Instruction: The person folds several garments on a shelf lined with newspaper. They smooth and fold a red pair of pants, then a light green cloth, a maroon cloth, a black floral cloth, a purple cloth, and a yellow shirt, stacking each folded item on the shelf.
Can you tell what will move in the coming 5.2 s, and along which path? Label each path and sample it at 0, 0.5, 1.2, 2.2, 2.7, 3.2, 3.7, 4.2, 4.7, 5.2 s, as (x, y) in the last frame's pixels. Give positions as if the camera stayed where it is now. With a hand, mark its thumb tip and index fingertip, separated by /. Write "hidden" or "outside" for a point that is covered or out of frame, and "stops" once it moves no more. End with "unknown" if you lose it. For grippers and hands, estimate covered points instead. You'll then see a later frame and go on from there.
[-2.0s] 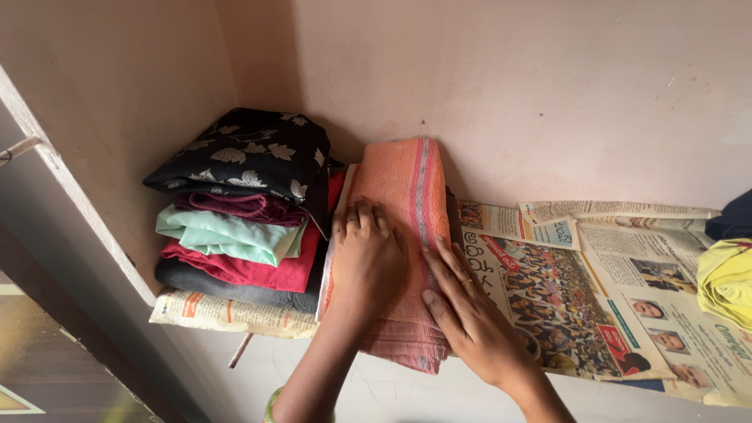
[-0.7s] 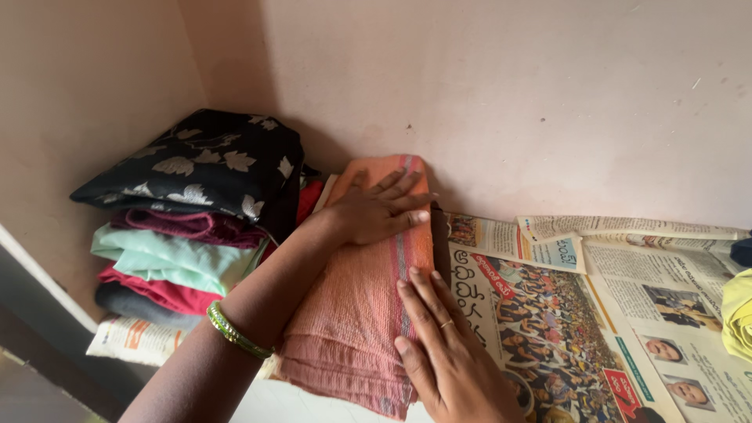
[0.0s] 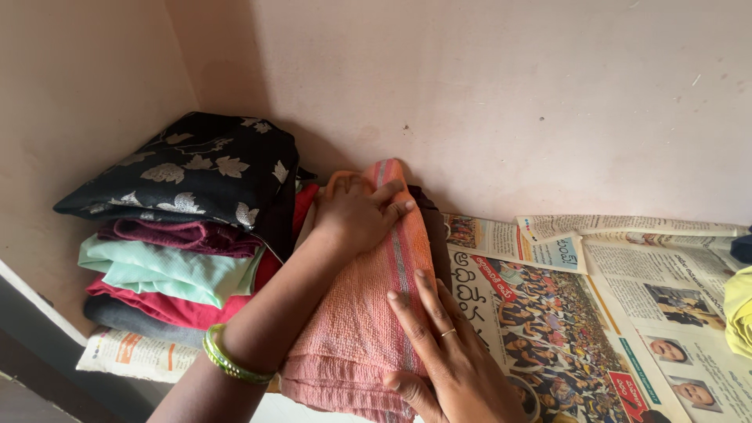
yellow shirt with black Batman logo: (741, 313) (741, 313) (741, 313) (741, 313) (741, 313) (741, 313) outside (744, 307) (630, 315) (607, 297)
left hand: (410, 206)/(399, 185) (411, 216)/(397, 174) (389, 265)/(376, 232) (507, 336)/(505, 304) outside/(718, 404) (654, 363)/(642, 301) (665, 376)/(626, 304) (673, 378)/(610, 288) (577, 332)/(567, 290) (557, 335)/(535, 276)
right hand: (385, 381)/(399, 294) (389, 370)/(405, 288) (388, 373)/(412, 282) (633, 349)/(628, 303) outside outside outside outside (684, 319)/(690, 293) (634, 336)/(652, 318)

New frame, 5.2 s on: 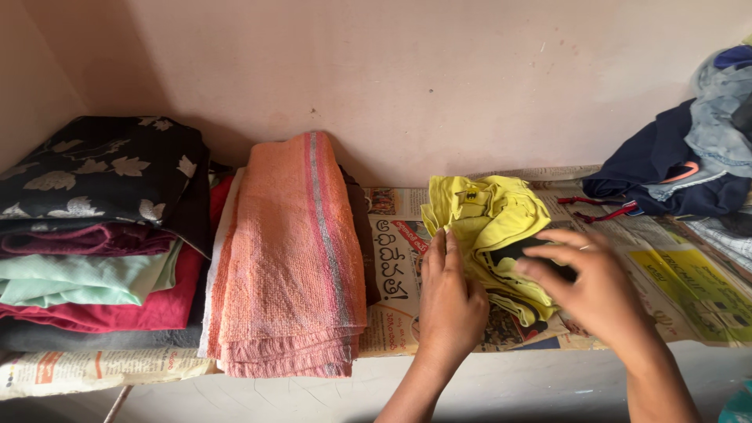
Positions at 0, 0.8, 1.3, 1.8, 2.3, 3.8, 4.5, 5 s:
yellow shirt with black Batman logo: (493, 237) (524, 248) (522, 247) (522, 248) (534, 251) (518, 280) (505, 241) (511, 268)
left hand: (468, 280)/(445, 233) (467, 284)/(445, 234) (473, 274)/(449, 238) (472, 280)/(445, 236) (510, 267)/(474, 221) (480, 356)/(489, 340) (467, 332)/(480, 306) (440, 317)/(442, 318)
right hand: (526, 269)/(539, 252) (667, 215)/(660, 213) (604, 227)/(607, 206) (589, 234)/(611, 221) (605, 224)/(597, 211) (600, 235)/(581, 235) (556, 167)/(565, 127) (549, 221)/(568, 181)

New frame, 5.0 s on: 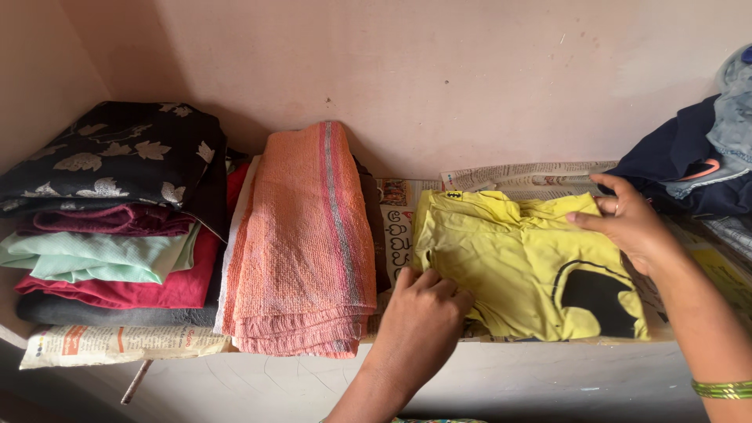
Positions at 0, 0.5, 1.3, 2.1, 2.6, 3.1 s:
yellow shirt with black Batman logo: (526, 264) (531, 263) (520, 267) (508, 260) (510, 260) (514, 266)
left hand: (452, 310)/(454, 311) (486, 251)/(488, 198) (504, 271)/(464, 223) (511, 272)/(470, 223) (511, 274)/(466, 226) (511, 277)/(462, 233)
right hand: (569, 219)/(591, 179) (492, 224)/(489, 191) (510, 216)/(525, 188) (450, 187)/(458, 182) (457, 178)/(468, 173) (421, 217)/(408, 195)

